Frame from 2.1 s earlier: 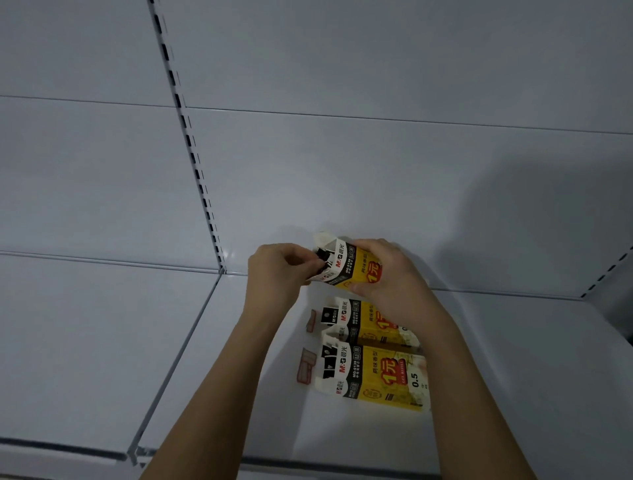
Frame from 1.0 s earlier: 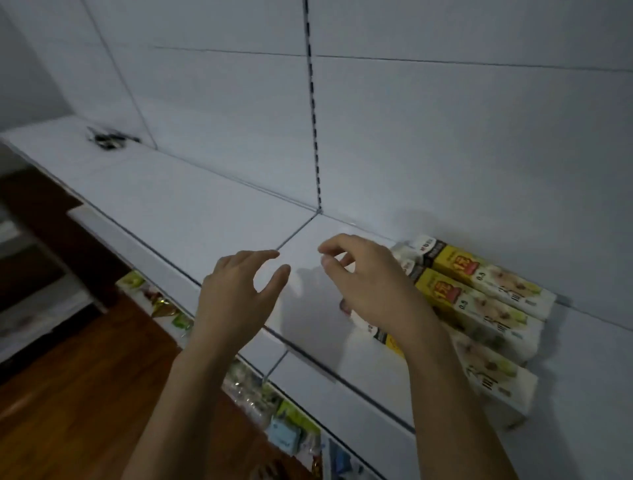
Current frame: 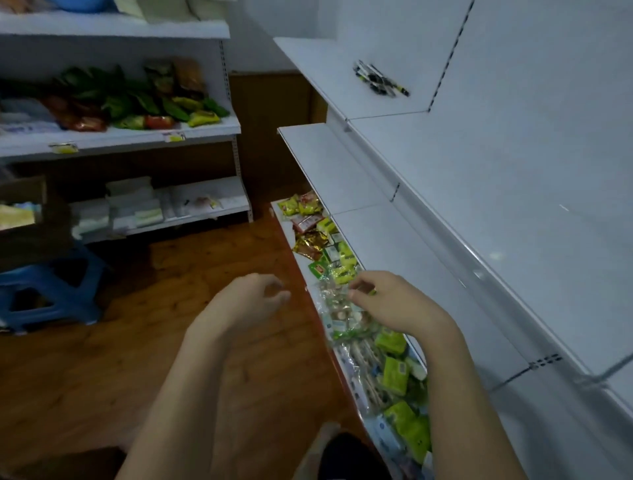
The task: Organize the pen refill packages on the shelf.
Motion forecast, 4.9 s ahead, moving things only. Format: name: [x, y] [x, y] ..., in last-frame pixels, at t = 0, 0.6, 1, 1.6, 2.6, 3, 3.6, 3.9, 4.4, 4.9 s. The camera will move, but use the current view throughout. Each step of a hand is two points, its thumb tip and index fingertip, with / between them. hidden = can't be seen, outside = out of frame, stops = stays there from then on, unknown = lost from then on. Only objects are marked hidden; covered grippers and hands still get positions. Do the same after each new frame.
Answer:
bunch of packaged pen refills: [376, 80] [376, 80] [376, 80] [376, 80] [371, 80] [363, 41] [356, 55] [356, 62] [353, 67] [352, 71]
left hand: [290, 291]/[284, 284] [261, 144]/[258, 146] [261, 104]/[260, 104] [327, 65]/[332, 67] [362, 78]/[364, 73] [359, 33]/[356, 38] [356, 49]/[355, 53] [353, 55]/[353, 56] [350, 58]/[357, 53] [347, 64]/[354, 55]
right hand: [347, 288]/[344, 290] [291, 146]/[290, 149] [280, 103]/[281, 108] [345, 63]/[340, 66] [371, 80]/[366, 77] [367, 70]/[369, 70] [356, 64]/[357, 65] [356, 66]/[357, 70] [363, 77]/[362, 76] [358, 70]/[353, 63]

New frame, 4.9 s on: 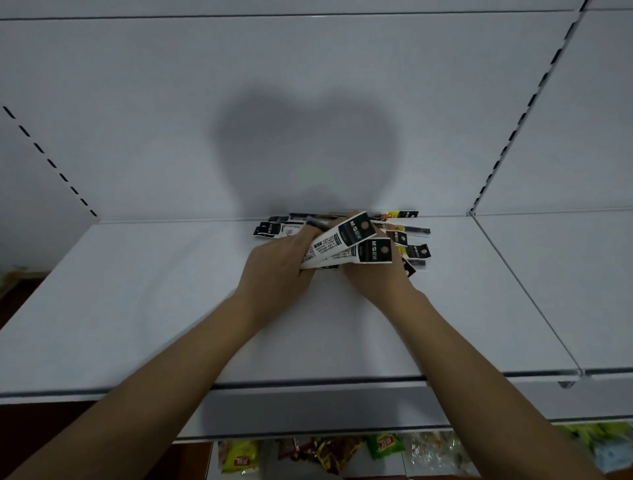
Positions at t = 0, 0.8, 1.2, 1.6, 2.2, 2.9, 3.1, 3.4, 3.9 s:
bunch of packaged pen refills: [309, 257] [270, 236] [299, 249] [268, 239] [279, 235] [266, 223] [272, 231] [297, 247] [294, 255]
left hand: [313, 260]/[320, 238] [269, 233]/[273, 218] [327, 257]/[316, 232] [283, 227]/[276, 224] [304, 227]/[301, 221] [288, 215]/[284, 223] [293, 220]/[293, 223] [307, 254]/[308, 239] [299, 262]/[300, 256]
right hand: [339, 249]/[334, 251] [315, 255]/[321, 243] [320, 227]/[309, 221] [354, 243]/[350, 226] [296, 243]/[289, 236] [328, 215]/[325, 201] [296, 243]/[278, 231] [282, 242]/[291, 219] [344, 298]/[339, 286]

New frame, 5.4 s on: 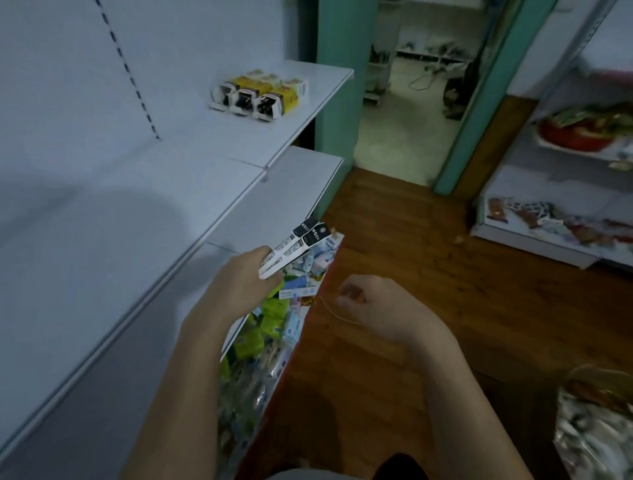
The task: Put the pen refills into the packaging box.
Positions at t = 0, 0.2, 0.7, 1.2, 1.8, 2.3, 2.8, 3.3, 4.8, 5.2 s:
yellow and white pen refill box: [240, 87] [240, 87] [240, 87] [240, 87] [240, 87] [245, 89] [238, 82] [241, 71] [243, 66] [245, 62]
bunch of packaged pen refills: [272, 265] [308, 218] [319, 143] [245, 66] [225, 54] [205, 67] [197, 71] [208, 56] [216, 61] [220, 61]
left hand: [281, 273]/[275, 274] [317, 225]/[314, 224] [330, 145]/[328, 138] [255, 60]/[259, 71] [236, 36]/[230, 49] [210, 63]/[203, 64] [205, 67]/[198, 70] [217, 54]/[209, 54] [226, 58]/[217, 63] [214, 53]/[201, 56]
right hand: [335, 294]/[337, 293] [355, 241]/[356, 241] [361, 156]/[357, 161] [295, 90]/[289, 91] [250, 74]/[246, 73] [241, 67]/[227, 61] [242, 72]/[222, 58] [243, 63]/[227, 45] stops

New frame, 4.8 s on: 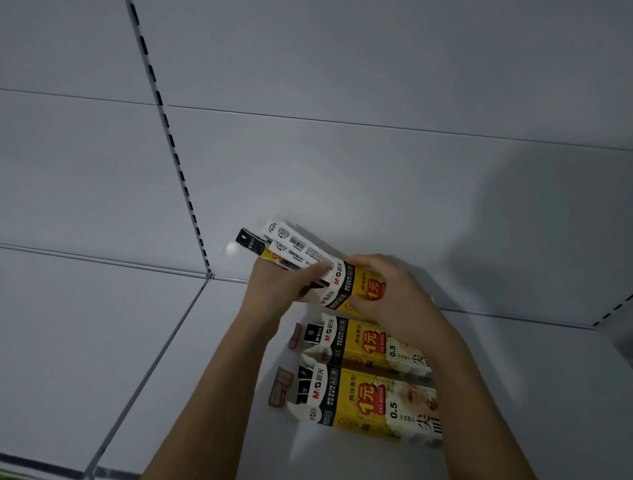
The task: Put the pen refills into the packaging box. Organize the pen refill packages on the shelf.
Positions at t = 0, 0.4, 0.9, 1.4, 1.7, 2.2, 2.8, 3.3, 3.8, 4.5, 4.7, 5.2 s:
yellow and white pen refill box: [378, 291] [382, 290] [375, 295] [373, 298] [378, 301] [396, 320] [396, 320] hidden hidden hidden hidden hidden
bunch of packaged pen refills: [309, 261] [307, 267] [320, 276] [316, 282] hidden hidden hidden hidden hidden hidden hidden hidden
left hand: [326, 268]/[316, 263] [296, 253]/[285, 243] [299, 259]/[283, 244] [307, 281]/[310, 276] [313, 283]/[318, 281] [313, 283]/[316, 280] [125, 437]/[137, 417] outside outside outside outside outside
right hand: [349, 294]/[344, 256] [354, 293]/[349, 255] [344, 298]/[340, 261] [342, 303]/[337, 265] [348, 305]/[341, 271] [364, 291]/[357, 274] [158, 444]/[156, 447] outside outside outside outside outside

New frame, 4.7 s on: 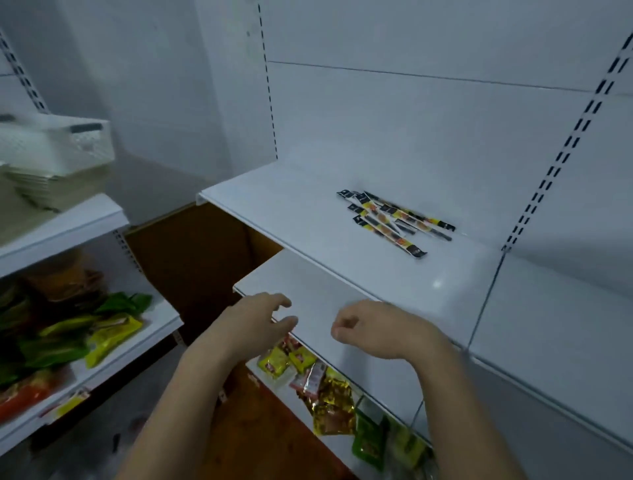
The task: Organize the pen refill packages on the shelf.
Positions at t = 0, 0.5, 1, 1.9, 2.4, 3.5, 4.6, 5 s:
bunch of packaged pen refills: [388, 225] [388, 225] [382, 222] [378, 217] [375, 216] [367, 218] [343, 215] [335, 204]
single packaged pen refill: [413, 214] [413, 214] [413, 214] [413, 214] [411, 211] [411, 228] [397, 224] [389, 215]
left hand: [297, 314]/[292, 297] [343, 212]/[348, 210] [368, 223]/[376, 222] [366, 221]/[375, 223] [361, 216]/[367, 220] [364, 218]/[369, 216] [348, 219]/[346, 216] [345, 199]/[352, 193]
right hand: [331, 327]/[329, 331] [357, 217]/[352, 222] [419, 224]/[414, 221] [409, 210]/[402, 220] [420, 208]/[419, 208] [423, 230]/[424, 226] [394, 230]/[392, 224] [383, 217]/[390, 214]

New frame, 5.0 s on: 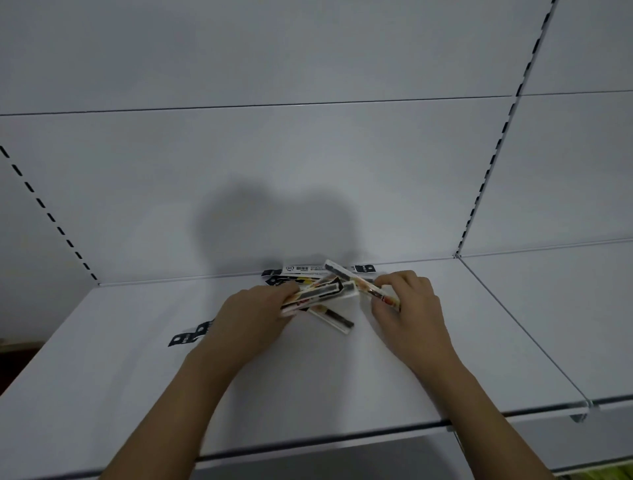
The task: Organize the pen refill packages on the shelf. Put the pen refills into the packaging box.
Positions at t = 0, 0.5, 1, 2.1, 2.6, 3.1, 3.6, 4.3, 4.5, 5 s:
bunch of packaged pen refills: [272, 311] [268, 326] [270, 313] [554, 418] outside outside outside outside outside outside
left hand: [302, 301]/[301, 286] [301, 309]/[295, 307] [298, 302]/[301, 317] [588, 435]/[562, 443] outside outside outside outside outside outside
right hand: [376, 299]/[372, 289] [364, 273]/[349, 252] [302, 299]/[280, 289] outside outside outside outside outside outside outside

